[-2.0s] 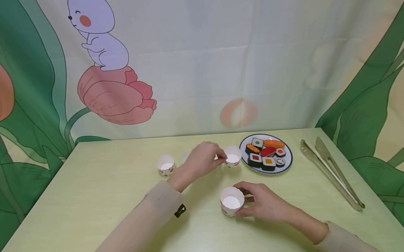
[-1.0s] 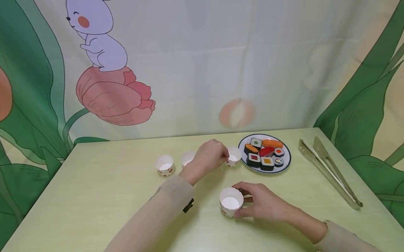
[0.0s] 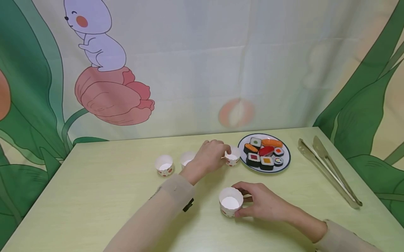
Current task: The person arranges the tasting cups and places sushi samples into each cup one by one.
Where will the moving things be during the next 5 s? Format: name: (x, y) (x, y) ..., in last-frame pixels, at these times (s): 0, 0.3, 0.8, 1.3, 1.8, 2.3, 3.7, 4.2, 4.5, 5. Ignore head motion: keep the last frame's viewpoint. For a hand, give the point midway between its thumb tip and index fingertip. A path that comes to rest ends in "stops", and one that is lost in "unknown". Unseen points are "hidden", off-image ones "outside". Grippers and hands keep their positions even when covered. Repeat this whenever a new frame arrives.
white patterned paper cup: hidden hidden hidden hidden hidden hidden (228, 199) (229, 197) (227, 195) (215, 191)
left hand: (222, 154) (221, 155) (218, 161) (216, 167) (213, 174) (212, 185) (212, 197) (211, 194) (210, 192) (200, 188)

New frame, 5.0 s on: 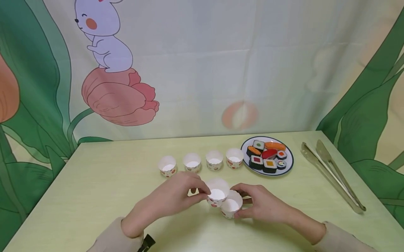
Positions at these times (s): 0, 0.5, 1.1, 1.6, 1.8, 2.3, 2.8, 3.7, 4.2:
white patterned paper cup: (218, 193) (201, 190) (183, 188) (173, 188) (170, 188) (165, 188) stops
left hand: (203, 189) (189, 188) (174, 187) (166, 186) (163, 186) (157, 185) (157, 185) (173, 184) (184, 189)

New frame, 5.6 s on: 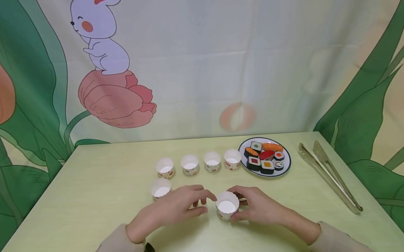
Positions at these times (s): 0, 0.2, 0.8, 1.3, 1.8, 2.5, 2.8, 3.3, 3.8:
white patterned paper cup: hidden hidden hidden (227, 204) (227, 203) (225, 197) (220, 194) (210, 188) (199, 185)
left hand: (206, 197) (208, 199) (211, 202) (211, 202) (211, 200) (208, 194) (204, 191) (197, 186) (189, 184)

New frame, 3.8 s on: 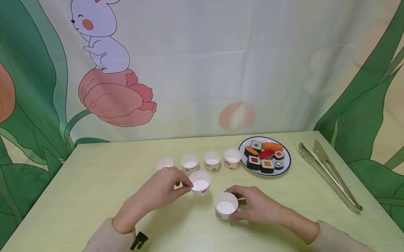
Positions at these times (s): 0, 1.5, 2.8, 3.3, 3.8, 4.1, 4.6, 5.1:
white patterned paper cup: (199, 183) (191, 188) hidden hidden (191, 186) stops
left hand: (189, 183) (180, 184) (200, 191) (203, 195) (209, 197) (210, 201) stops

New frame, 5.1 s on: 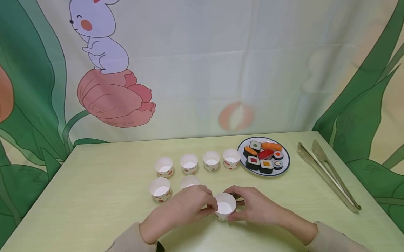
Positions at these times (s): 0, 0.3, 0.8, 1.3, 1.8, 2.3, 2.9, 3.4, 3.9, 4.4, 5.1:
white patterned paper cup: hidden hidden hidden hidden hidden (228, 202) (228, 197) (224, 190) (218, 178) (216, 176) (216, 184)
left hand: (209, 202) (209, 202) (211, 202) (212, 201) (213, 201) (214, 202) (214, 195) (211, 189) (206, 179) (205, 176) (205, 181)

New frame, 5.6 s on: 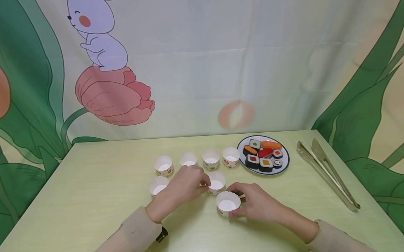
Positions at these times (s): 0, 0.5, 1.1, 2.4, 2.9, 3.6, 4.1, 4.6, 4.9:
white patterned paper cup (initially a nested stack): (228, 204) (228, 204) (234, 196) (239, 180) stops
left hand: (204, 180) (204, 181) (203, 180) (200, 180) (197, 178) (191, 171) (179, 162) (168, 156) (165, 155)
right hand: (219, 195) (219, 195) (224, 188) (229, 173) (230, 174) (236, 173) (243, 172) (245, 172) (246, 173)

